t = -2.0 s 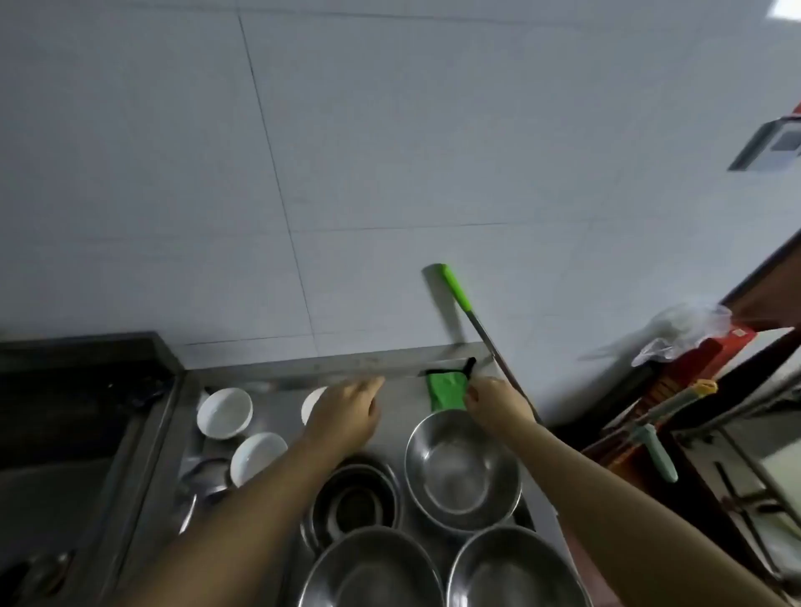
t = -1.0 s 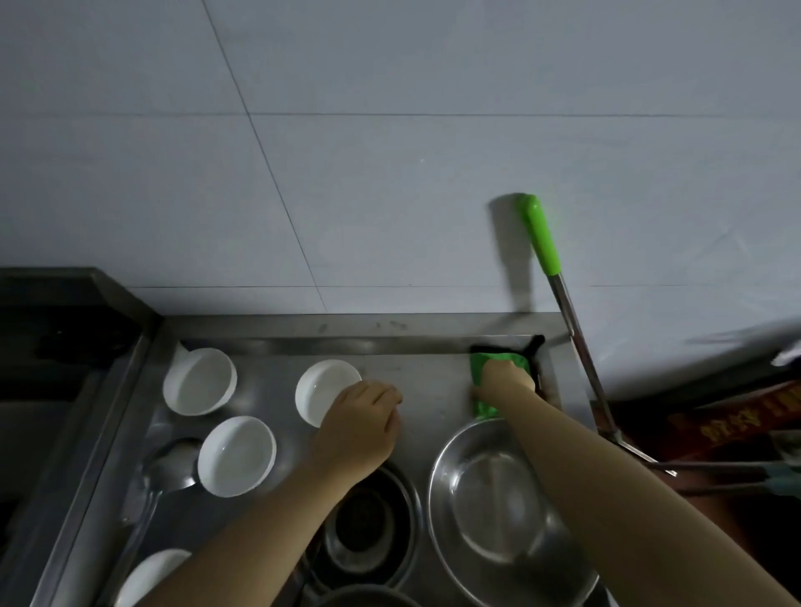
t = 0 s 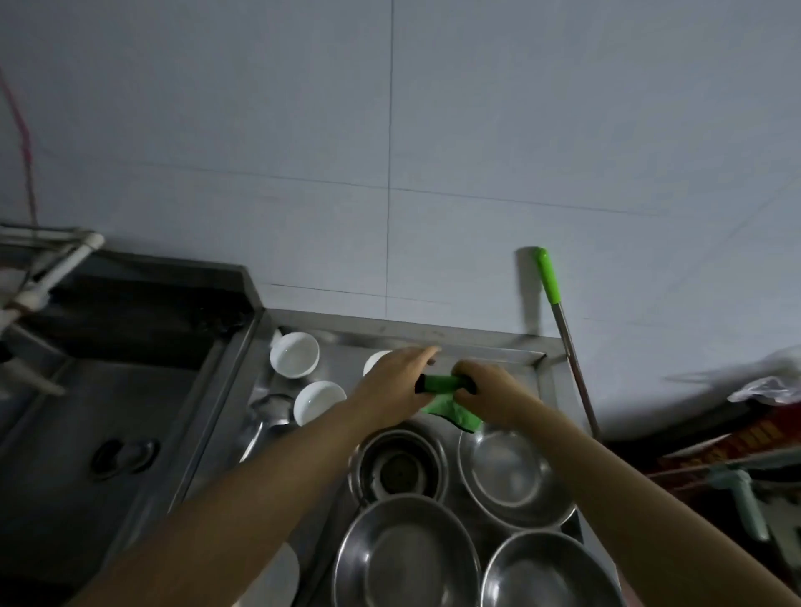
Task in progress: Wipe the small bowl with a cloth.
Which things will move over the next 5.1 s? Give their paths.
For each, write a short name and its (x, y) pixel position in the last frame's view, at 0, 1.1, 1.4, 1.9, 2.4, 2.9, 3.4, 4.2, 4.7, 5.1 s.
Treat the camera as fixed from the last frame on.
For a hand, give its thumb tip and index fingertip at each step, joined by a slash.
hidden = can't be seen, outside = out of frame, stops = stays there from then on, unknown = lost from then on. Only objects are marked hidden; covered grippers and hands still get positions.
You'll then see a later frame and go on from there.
green cloth with black trim: (448, 399) (343, 489) (340, 509) (326, 508) (278, 577) (271, 604) (279, 604) (291, 602) (322, 579) (306, 591)
small white bowl: (268, 579) (268, 579) (268, 579) (268, 579) (268, 579) (269, 581) (274, 579) (302, 538) (301, 544) (292, 546)
left hand: (437, 389)/(438, 350) (320, 492)/(317, 474) (301, 527)/(301, 533) (210, 541)/(225, 525) outside/(234, 578) outside/(239, 556) (235, 598)/(256, 555) (257, 560)/(276, 533) (270, 545)/(288, 535) (260, 547)/(272, 556)
right hand: (459, 393)/(455, 388) (359, 476)/(351, 472) (357, 508)/(355, 493) (331, 515)/(333, 497) (287, 587)/(287, 572) outside outside/(294, 596) outside/(246, 588) outside outside

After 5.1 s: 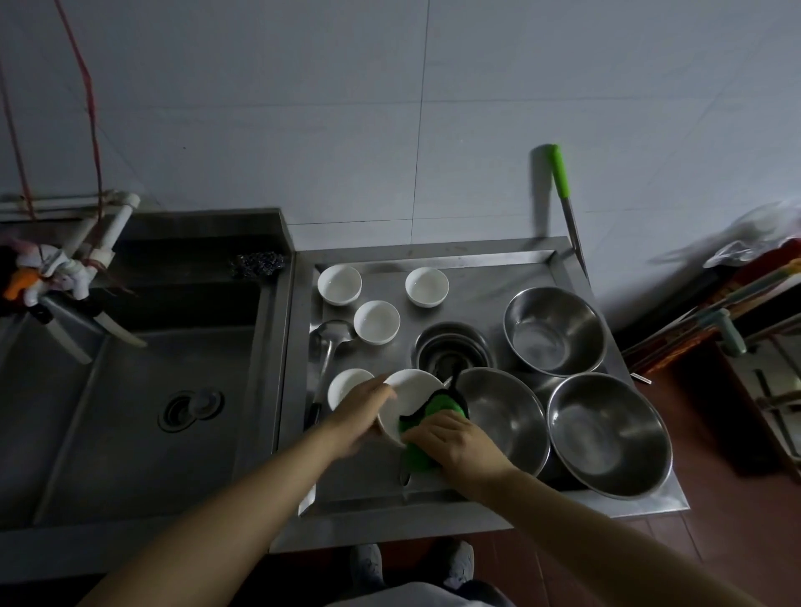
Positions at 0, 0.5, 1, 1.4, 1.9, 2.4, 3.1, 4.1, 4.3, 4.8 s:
green cloth with black trim: (436, 419) (433, 413) (412, 438) (407, 454) (400, 435) (415, 421) (412, 427) (418, 443) (430, 430) (466, 401)
small white bowl: (408, 402) (414, 385) (412, 393) (401, 415) (417, 394) (421, 384) (423, 387) (405, 409) (415, 406) (416, 397)
left hand: (394, 396)/(406, 399) (401, 400)/(403, 381) (394, 386)/(412, 369) (394, 398)/(400, 401) (398, 403)/(410, 379) (404, 402)/(408, 382) (403, 405)/(408, 382) (387, 402)/(410, 388) (411, 383)/(409, 377) (418, 381)/(409, 390)
right hand: (421, 459)/(407, 436) (408, 439)/(401, 418) (417, 460)/(401, 418) (422, 461)/(409, 448) (412, 444)/(407, 431) (422, 448)/(419, 428) (423, 455)/(418, 434) (433, 446)/(420, 436) (437, 435)/(431, 422) (466, 402)/(453, 382)

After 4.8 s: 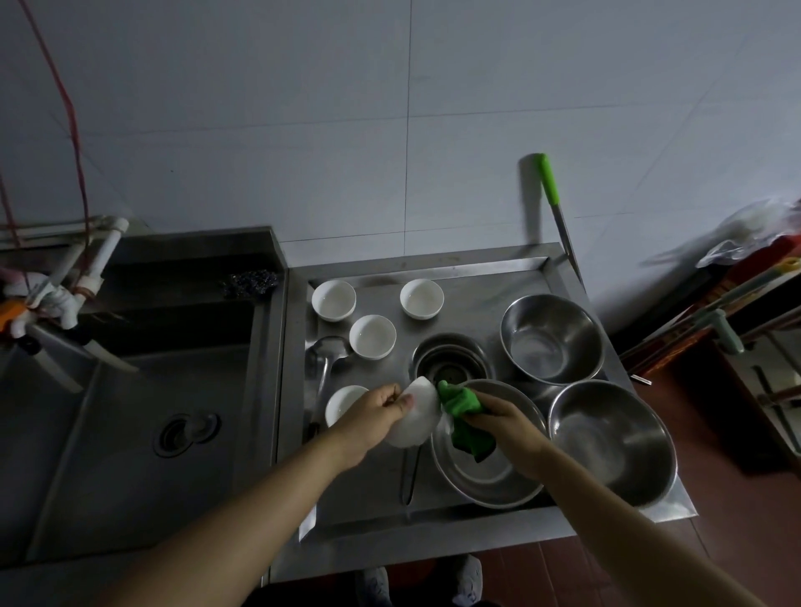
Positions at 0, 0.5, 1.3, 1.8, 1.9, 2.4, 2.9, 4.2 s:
green cloth with black trim: (466, 417) (421, 388) (413, 418) (406, 439) (409, 441) (415, 482) (422, 489) (432, 433)
small white bowl: (414, 414) (403, 400) (398, 429) (367, 435) (361, 442) (344, 488) (346, 497) (346, 504)
left hand: (415, 399)/(407, 409) (402, 375)/(420, 377) (400, 417)/(393, 432) (379, 450)/(364, 465) (370, 459)/(361, 473) (349, 546)/(351, 533) (345, 572)/(347, 556) (337, 425)/(329, 407)
right hand: (465, 418)/(451, 398) (415, 407)/(413, 373) (414, 385)/(399, 385) (413, 406)/(397, 412) (417, 407)/(403, 415) (418, 445)/(409, 453) (425, 452)/(417, 462) (425, 425)/(433, 414)

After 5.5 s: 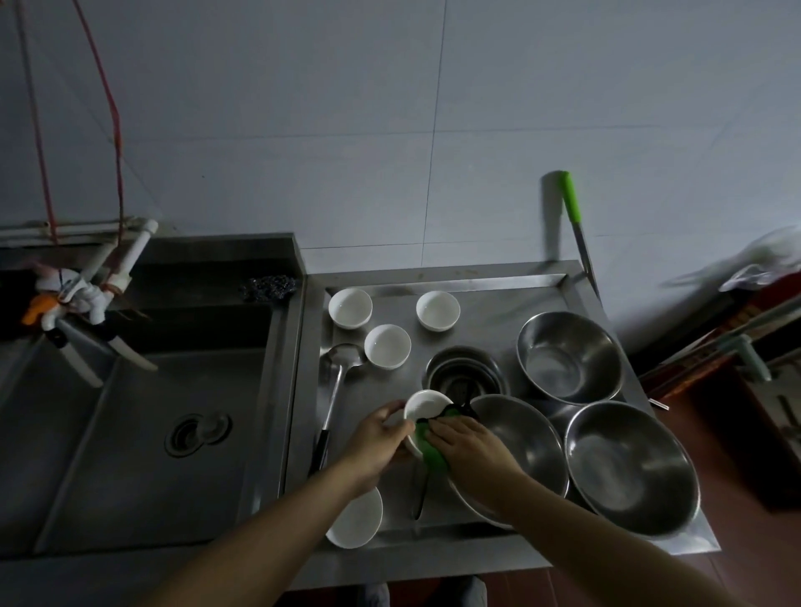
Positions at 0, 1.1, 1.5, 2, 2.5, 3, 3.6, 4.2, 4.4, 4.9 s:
green cloth with black trim: (433, 444) (422, 454) (450, 469) (436, 480) (434, 457) (442, 450) (461, 465) (482, 445) (464, 439) (478, 415)
small white bowl: (427, 417) (434, 413) (434, 431) (437, 435) (447, 417) (449, 412) (443, 443) (441, 444) (446, 443) (449, 407)
left hand: (411, 424)/(415, 404) (417, 406)/(424, 395) (426, 418)/(433, 414) (424, 434)/(434, 434) (426, 429)/(436, 409) (435, 425)/(435, 403) (434, 413)/(440, 410) (441, 415)/(443, 433) (447, 409)/(456, 421) (424, 392)/(440, 399)
right hand: (447, 484)/(426, 448) (426, 467)/(420, 443) (458, 476)/(448, 467) (441, 482)/(434, 470) (445, 485)/(438, 463) (456, 482)/(451, 460) (460, 474)/(457, 459) (472, 429)/(462, 423) (463, 405)/(450, 393) (469, 412)/(480, 381)

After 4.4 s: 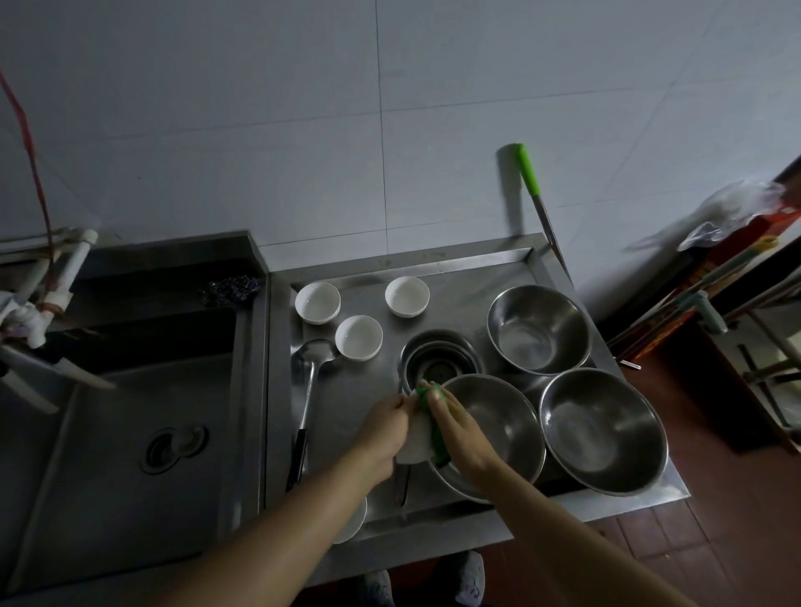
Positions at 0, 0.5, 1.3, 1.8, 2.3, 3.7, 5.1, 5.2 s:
green cloth with black trim: (436, 423) (447, 398) (428, 406) (460, 435) (446, 457) (450, 521) (442, 391) (437, 391)
small white bowl: (417, 429) (419, 394) (408, 411) (413, 415) (407, 432) (340, 502) (345, 509) (345, 509)
left hand: (417, 395)/(428, 406) (393, 381)/(411, 386) (392, 394)/(407, 399) (404, 407)/(401, 424) (410, 472)/(410, 444) (312, 520)/(314, 499) (333, 327)/(335, 332) (338, 324)/(338, 326)
right hand: (431, 389)/(419, 379) (438, 395)/(446, 364) (415, 420)/(423, 384) (445, 405)/(449, 415) (425, 445)/(434, 436) (434, 503)/(440, 505) (442, 380)/(439, 377) (435, 380)/(434, 376)

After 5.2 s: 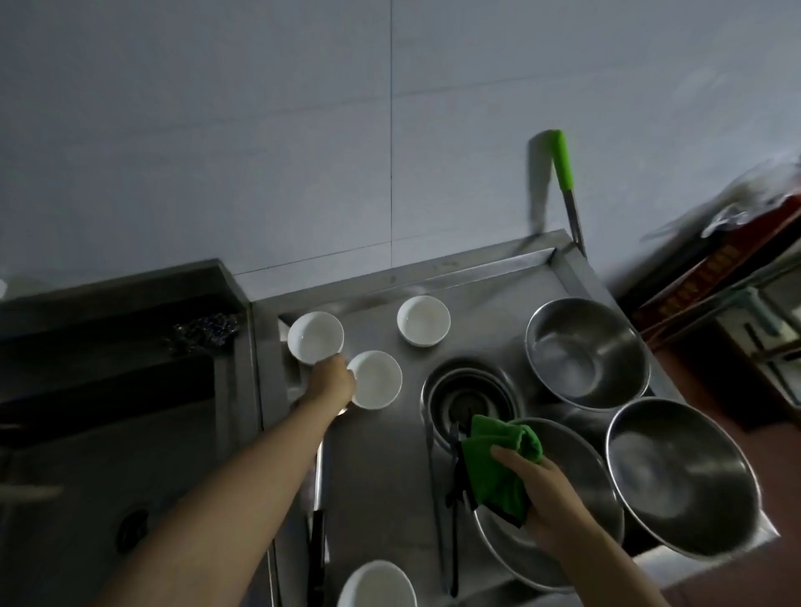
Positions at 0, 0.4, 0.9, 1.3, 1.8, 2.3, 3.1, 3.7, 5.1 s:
green cloth with black trim: (498, 466) (506, 469) (545, 478) (594, 531) (625, 518) (542, 494) (541, 529) (559, 524) (582, 549)
small white bowl: (374, 379) (386, 381) (425, 452) (479, 533) (474, 469) (514, 447) (541, 461) (555, 457) (596, 511)
left hand: (347, 368)/(346, 370) (361, 376)/(365, 367) (407, 449)/(404, 426) (463, 564)/(435, 520) (461, 484)/(443, 461) (508, 482)/(492, 447) (558, 498)/(519, 441) (560, 486)/(547, 447) (574, 504)/(591, 503)
right hand: (494, 453)/(488, 442) (503, 462)/(502, 451) (550, 481)/(542, 456) (603, 533)/(582, 504) (630, 520)/(616, 496) (538, 566)/(506, 478) (547, 552)/(534, 524) (571, 539)/(565, 526) (585, 599)/(586, 566)

